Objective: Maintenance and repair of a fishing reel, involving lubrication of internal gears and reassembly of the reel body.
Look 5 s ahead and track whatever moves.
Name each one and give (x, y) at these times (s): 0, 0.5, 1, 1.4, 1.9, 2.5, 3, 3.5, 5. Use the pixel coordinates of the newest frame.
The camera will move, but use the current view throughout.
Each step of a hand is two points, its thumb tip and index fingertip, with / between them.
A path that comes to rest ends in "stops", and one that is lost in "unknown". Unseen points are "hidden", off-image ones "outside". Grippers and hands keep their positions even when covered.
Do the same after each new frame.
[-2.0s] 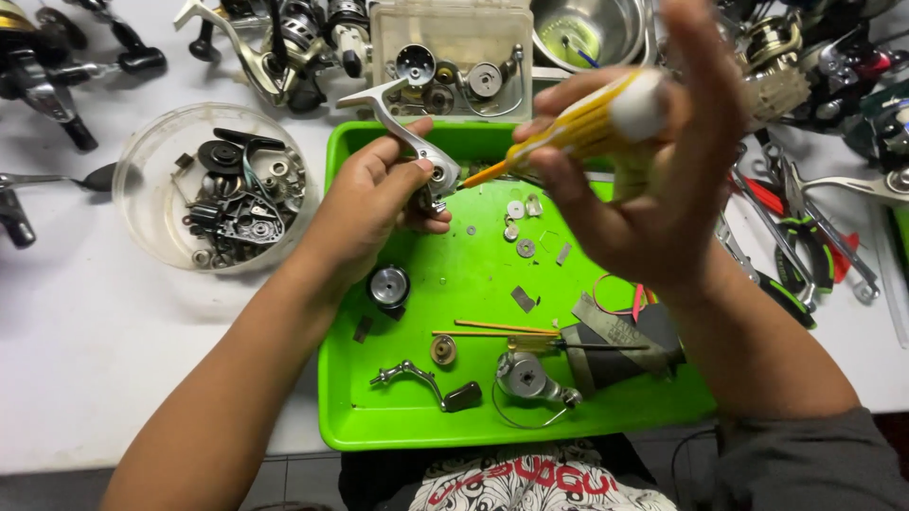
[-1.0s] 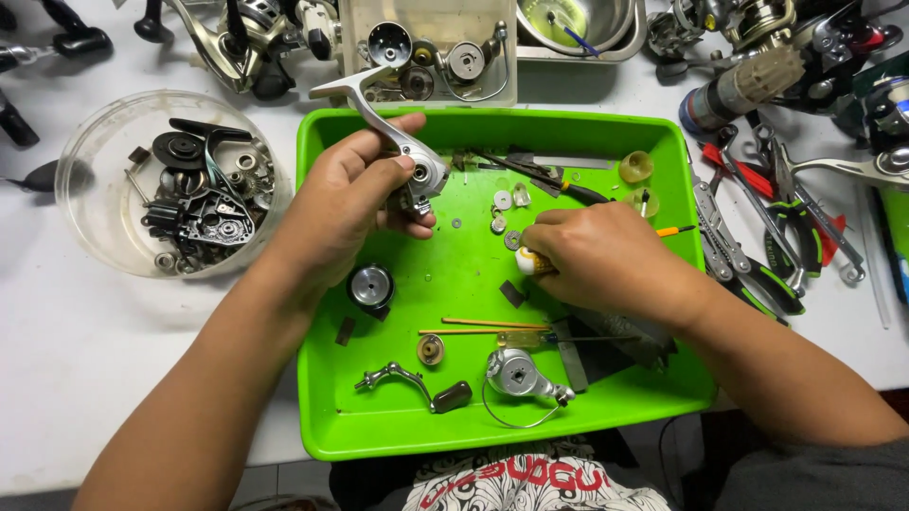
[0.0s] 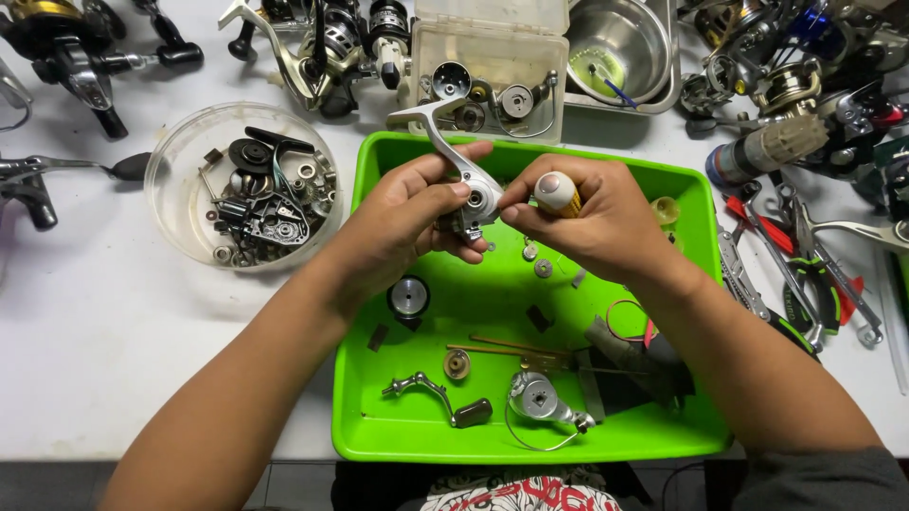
yellow screwdriver with white cap: (558, 194) (557, 189) (547, 206) (551, 201) (688, 114) (646, 98) (624, 110) (618, 131) (598, 167)
right hand: (501, 214)/(507, 208) (498, 204)/(510, 203) (499, 198)/(508, 201) (498, 200)/(505, 197) (671, 113)/(713, 5) (650, 89)/(684, 16) (618, 107)/(657, 39) (570, 160)/(682, 66) (614, 195)/(660, 109)

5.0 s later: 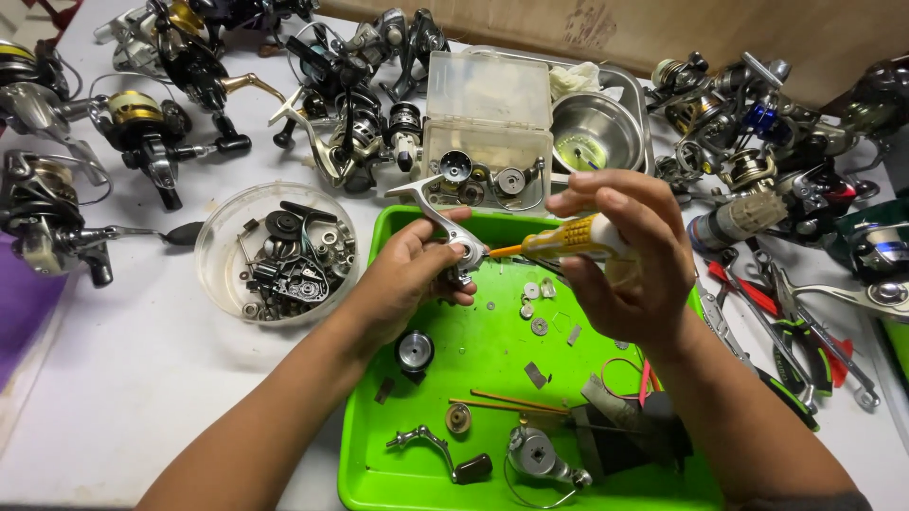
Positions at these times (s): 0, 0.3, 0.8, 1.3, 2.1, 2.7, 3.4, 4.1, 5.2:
silver fishing reel body: (457, 241) (460, 243) (454, 235) (442, 228) (457, 284) (463, 285) (465, 291) (471, 296) (452, 249)
yellow screwdriver with white cap: (561, 240) (564, 238) (555, 245) (563, 263) (573, 287) (573, 290) (572, 297) (570, 301) (555, 283)
left hand: (461, 249)/(472, 215) (465, 253)/(475, 217) (461, 244)/(466, 208) (466, 256)/(461, 205) (485, 280)/(486, 225) (484, 282)/(490, 234) (486, 287)/(493, 242) (496, 290)/(502, 250) (487, 278)/(469, 204)
right hand: (577, 262)/(602, 199) (579, 257)/(601, 192) (545, 266)/(584, 227) (583, 290)/(572, 264) (558, 309)/(566, 266) (571, 297)/(564, 287) (564, 305)/(561, 278) (565, 312)/(552, 291) (554, 301)/(549, 280)

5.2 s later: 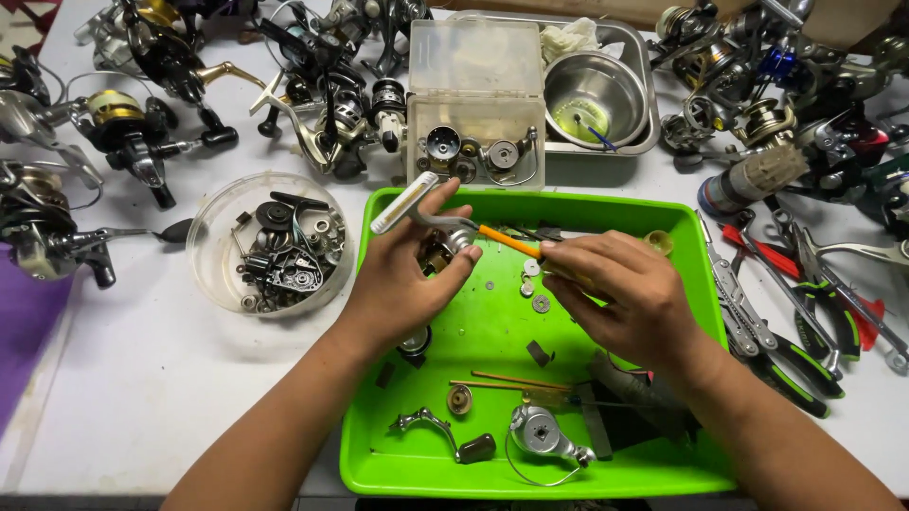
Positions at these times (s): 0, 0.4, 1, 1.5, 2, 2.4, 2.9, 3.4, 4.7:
silver fishing reel body: (440, 227) (437, 229) (436, 226) (439, 227) (446, 232) (448, 237) (414, 205) (425, 206) (429, 212)
yellow screwdriver with white cap: (547, 257) (532, 266) (528, 270) (521, 271) (522, 269) (522, 273) (549, 251) (530, 263) (529, 272)
left hand: (478, 256)/(455, 179) (462, 254)/(448, 180) (455, 258)/(455, 200) (453, 254)/(440, 184) (458, 253)/(453, 187) (459, 252)/(457, 194) (428, 206)/(429, 178) (437, 219)/(433, 178) (454, 230)/(447, 179)
right hand: (548, 275)/(539, 253) (539, 277)/(522, 265) (536, 281)/(518, 268) (536, 281)/(513, 272) (536, 281)/(516, 264) (524, 285)/(508, 269) (550, 263)/(543, 240) (543, 272)/(523, 259) (538, 281)/(512, 267)

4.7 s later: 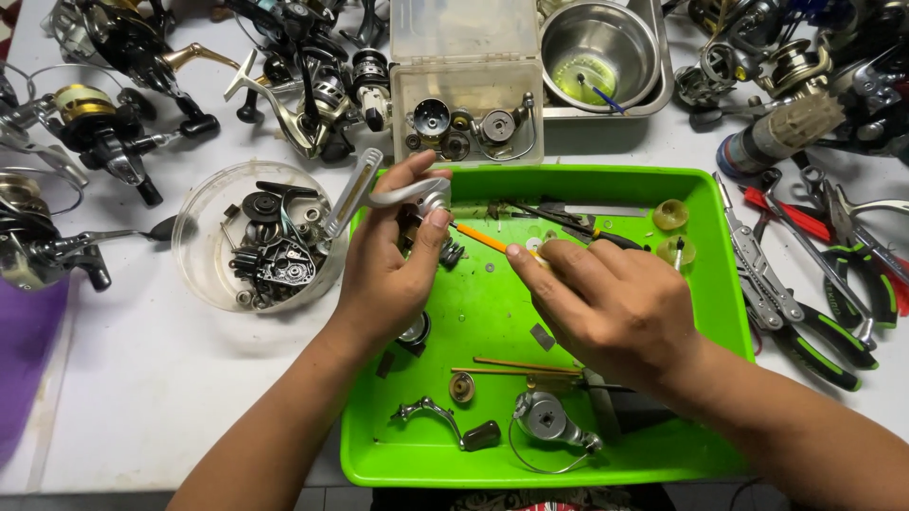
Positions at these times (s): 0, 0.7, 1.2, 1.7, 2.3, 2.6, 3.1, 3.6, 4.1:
silver fishing reel body: (415, 196) (416, 220) (414, 224) (418, 225) (395, 201) (389, 190) (401, 200) (404, 203) (409, 215)
yellow screwdriver with white cap: (525, 255) (500, 261) (498, 258) (499, 260) (503, 250) (531, 228) (524, 232) stops
left hand: (442, 213)/(432, 158) (442, 216)/(439, 166) (444, 216)/(430, 161) (446, 219)/(428, 156) (422, 201)/(405, 140) (404, 192)/(402, 140) (429, 208)/(419, 150) (431, 209)/(420, 151) (443, 218)/(431, 159)
right hand: (536, 264)/(507, 251) (524, 292)/(495, 257) (512, 291)/(490, 249) (515, 293)/(494, 249) (512, 278)/(495, 234) (541, 254)/(531, 218) (531, 253)/(522, 223) (533, 257)/(523, 220) (538, 251)/(522, 226)

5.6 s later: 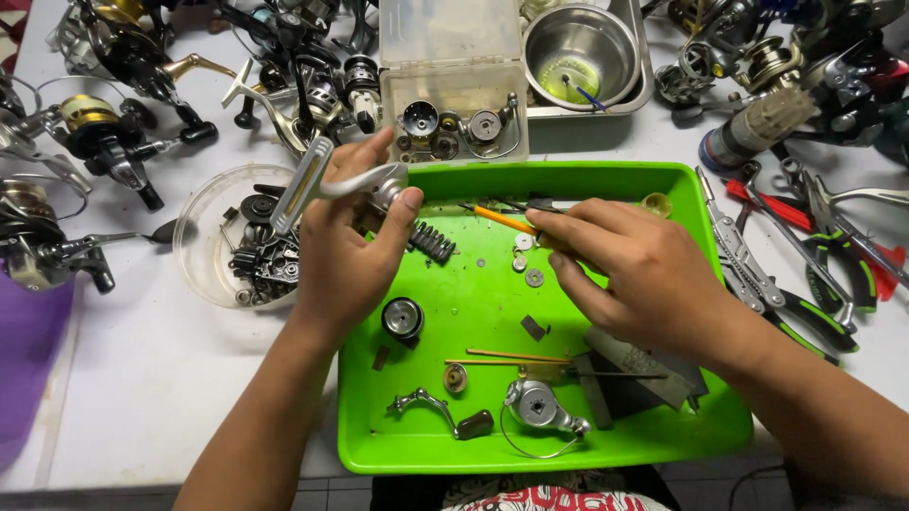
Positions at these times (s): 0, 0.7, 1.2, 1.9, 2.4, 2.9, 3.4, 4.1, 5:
silver fishing reel body: (375, 186) (458, 251) (455, 245) (457, 252) (460, 260) stops
yellow screwdriver with white cap: hidden (541, 335) (555, 355) stops
clear hinged plastic box of reel parts: (454, 78) (454, 78) (454, 78) (451, 65) (419, 69) (112, 318) (128, 354) (153, 352) (153, 352)
crumpled off-white rag: hidden hidden hidden hidden hidden (451, 77) (451, 77) (451, 77) outside
left hand: (414, 194)/(392, 131) (467, 279)/(456, 250) (465, 275)/(446, 247) (446, 257)/(442, 205) (215, 350)/(216, 278) outside outside/(11, 440) unknown
right hand: (556, 254)/(532, 217) (568, 352)/(541, 334) (577, 119)/(566, 91) (509, 31)/(514, 30) (501, 2)/(500, 10) (194, 258)/(205, 241) (190, 326)/(195, 254) (479, 49)/(470, 31) (422, 22)/(407, 6)

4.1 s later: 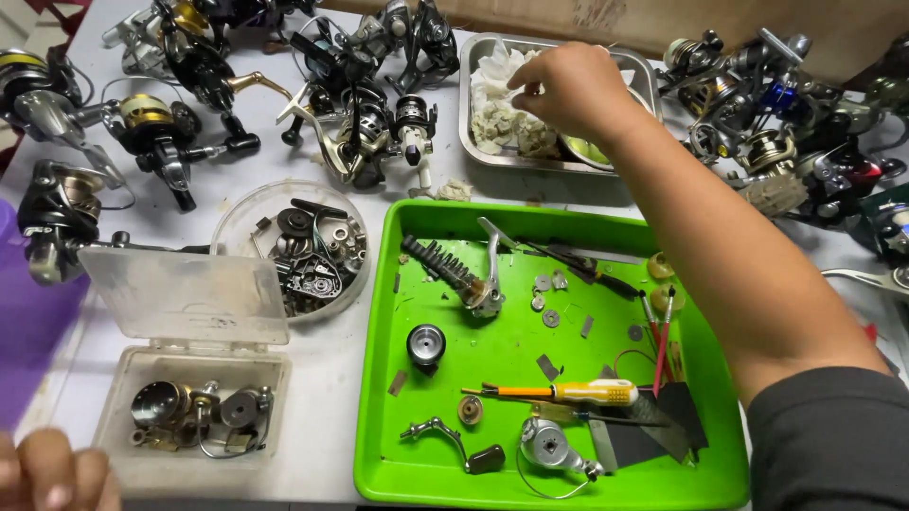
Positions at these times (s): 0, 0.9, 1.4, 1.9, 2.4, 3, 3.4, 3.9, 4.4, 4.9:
crumpled off-white rag: (514, 125) (501, 31) (515, 13) (541, 14) (503, 21) (499, 36) (520, 25) (506, 55) (527, 39) (569, 54)
right hand: (517, 102)/(510, 86) (494, 77)/(488, 63) (504, 24)/(503, 6) (551, 20)/outside (548, 46)/(526, 41) (528, 64)/(506, 45) (537, 16)/(530, 27) (523, 46)/(518, 22) (544, 31)/(534, 18) (565, 29)/(569, 59)

